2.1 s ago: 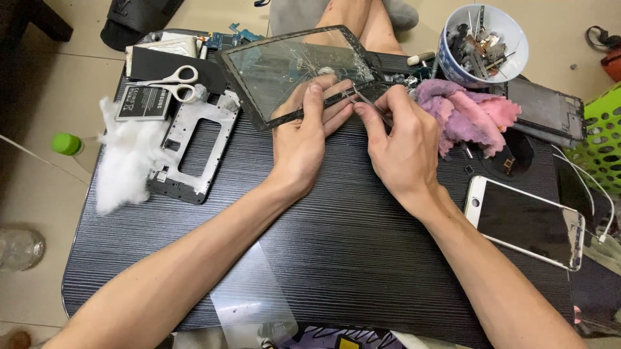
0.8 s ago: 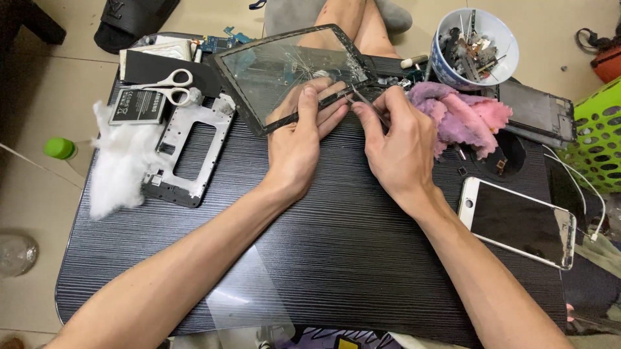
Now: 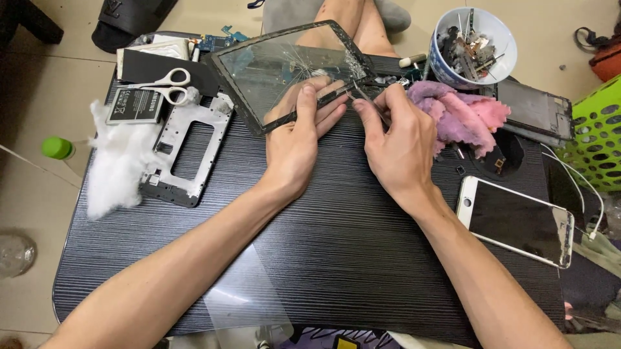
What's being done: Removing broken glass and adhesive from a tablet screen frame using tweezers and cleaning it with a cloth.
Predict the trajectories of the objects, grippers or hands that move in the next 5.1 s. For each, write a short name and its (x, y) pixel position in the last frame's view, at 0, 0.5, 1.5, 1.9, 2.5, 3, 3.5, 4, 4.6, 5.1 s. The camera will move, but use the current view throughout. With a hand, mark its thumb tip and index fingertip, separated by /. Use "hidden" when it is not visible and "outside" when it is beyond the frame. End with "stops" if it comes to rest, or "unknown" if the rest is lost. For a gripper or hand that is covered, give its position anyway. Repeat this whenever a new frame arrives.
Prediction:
cracked tablet screen with black frame: (290, 75) (291, 74) (287, 74) (292, 68) (293, 68) (294, 71) (295, 69) (297, 68) stops
right hand: (353, 101)/(374, 114) (358, 98)/(370, 114) (361, 97)/(370, 112) (360, 100)/(370, 114) (356, 104)/(368, 119) (352, 106)/(367, 121) (352, 105)/(364, 120) stops

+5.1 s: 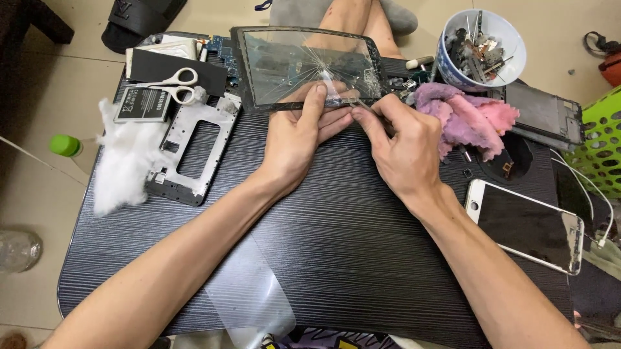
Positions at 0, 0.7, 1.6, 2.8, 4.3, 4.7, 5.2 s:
metal tweezers: (374, 112) (373, 114) (372, 112) (371, 113) (350, 130) (342, 142) (340, 147)
right hand: (354, 106)/(370, 123) (355, 105)/(369, 124) (355, 105)/(370, 126) (356, 105)/(370, 124) (334, 134)/(331, 101) (330, 147)/(315, 103) (325, 154)/(319, 116)

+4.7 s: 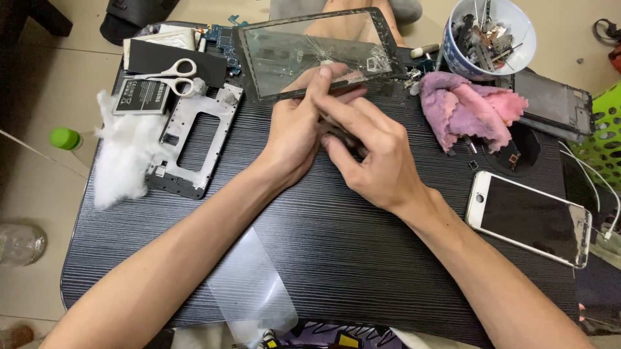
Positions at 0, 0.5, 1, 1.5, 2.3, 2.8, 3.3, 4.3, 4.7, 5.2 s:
metal tweezers: (343, 135) (340, 140) (378, 100) (379, 99) (380, 97) (381, 97) (386, 95) (396, 92) (399, 88) (416, 81)
right hand: (330, 141)/(315, 95) (325, 147)/(319, 108) (373, 102)/(376, 88) (373, 102)/(379, 89) (374, 99)/(382, 96) (378, 96)/(384, 97) (382, 94)/(387, 96) (393, 89)/(395, 92) (395, 86)/(396, 94) (412, 79)/(412, 90)

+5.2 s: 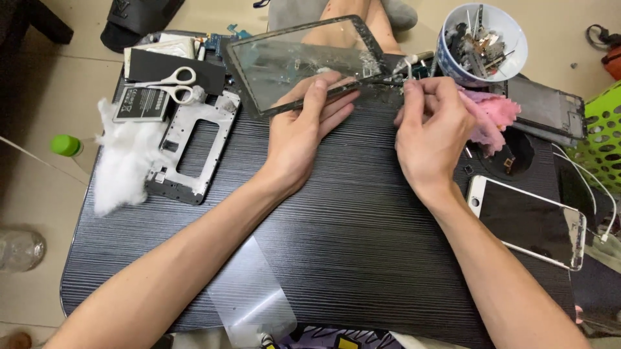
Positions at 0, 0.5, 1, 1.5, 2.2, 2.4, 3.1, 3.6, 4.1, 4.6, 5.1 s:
cracked tablet screen with black frame: (306, 64) (306, 66) (309, 66) (310, 69) (302, 58) (293, 52) (282, 43) (287, 48) (292, 42) (291, 44) (276, 34)
metal tweezers: (412, 87) (460, 78) (438, 108) (440, 117) (460, 109) (469, 109) (474, 118) (472, 118) (452, 115) stops
pink and purple cloth: (482, 116) (482, 116) (482, 116) (482, 116) (482, 116) (482, 116) (482, 116) (482, 116) (461, 119) (453, 129) (403, 145)
clear plastic film: (250, 292) (250, 292) (250, 292) (250, 292) (250, 292) (250, 292) (250, 292) (250, 292) (214, 273) (222, 289) (222, 289)
left hand: (321, 83)/(342, 76) (322, 83)/(341, 78) (322, 80)/(342, 80) (322, 82)/(342, 82) (301, 68)/(333, 64) (295, 61)/(325, 56) (287, 55)/(314, 50) (299, 64)/(322, 61) (300, 58)/(323, 65) (302, 59)/(322, 62) (276, 39)/(306, 39)
right hand: (409, 85)/(409, 95) (453, 82)/(472, 66) (442, 84)/(462, 87) (449, 92)/(448, 92) (466, 93)/(483, 71) (477, 93)/(495, 65) (498, 67)/(489, 74) (501, 65)/(490, 59) (423, 116)/(455, 116) (444, 126)/(450, 136) (367, 169)/(406, 126)

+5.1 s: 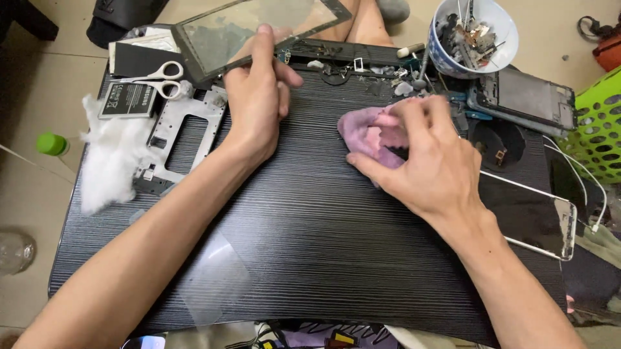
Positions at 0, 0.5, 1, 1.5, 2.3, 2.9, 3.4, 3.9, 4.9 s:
cracked tablet screen with black frame: (260, 27) (283, 21) (301, 24) (288, 21) (229, 29) (232, 37) (257, 34) (297, 53) (308, 56)
pink and purple cloth: (380, 131) (302, 163) (319, 139) (293, 166) (301, 115) (372, 105) (384, 98) (394, 96) (421, 94)
left hand: (260, 32)/(292, 32) (271, 24)/(298, 29) (282, 39)/(325, 51) (288, 26)/(314, 39) (246, 44)/(270, 35) (251, 48)/(273, 42) (285, 57)/(293, 45) (302, 71)/(306, 51) (313, 83)/(310, 47)
right hand: (356, 161)/(393, 118) (283, 178)/(275, 150) (309, 150)/(328, 119) (286, 167)/(276, 154) (295, 119)/(282, 99) (363, 99)/(350, 94) (372, 87)/(368, 72) (384, 104)/(406, 83) (380, 99)/(381, 93)

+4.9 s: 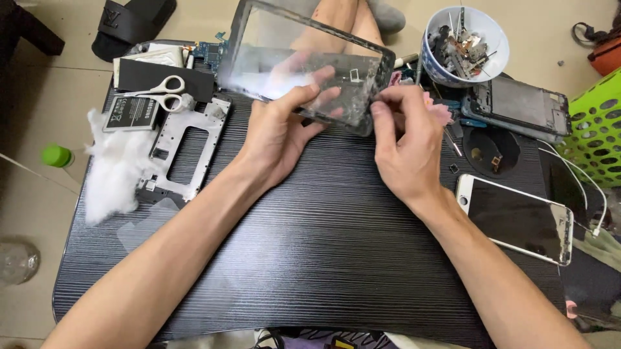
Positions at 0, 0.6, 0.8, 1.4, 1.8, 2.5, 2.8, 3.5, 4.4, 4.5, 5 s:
cracked tablet screen with black frame: (306, 66) (295, 59) (299, 58) (295, 61) (291, 59) (293, 60) (295, 61) (293, 61) (290, 64) stops
metal tweezers: hidden (362, 123) (388, 111) (363, 110) (371, 111) stops
left hand: (310, 93)/(308, 57) (300, 75)/(303, 42) (275, 61)/(311, 47) (288, 73)/(302, 50) (279, 70)/(298, 46) (284, 71)/(303, 49) (288, 74)/(307, 51) (292, 73)/(307, 52) (297, 77)/(309, 63) stops
right hand: (377, 108)/(378, 102) (334, 136)/(351, 103) (369, 106)/(378, 100) (360, 111)/(360, 105) (365, 107)/(373, 112) (368, 111)/(371, 115) stops

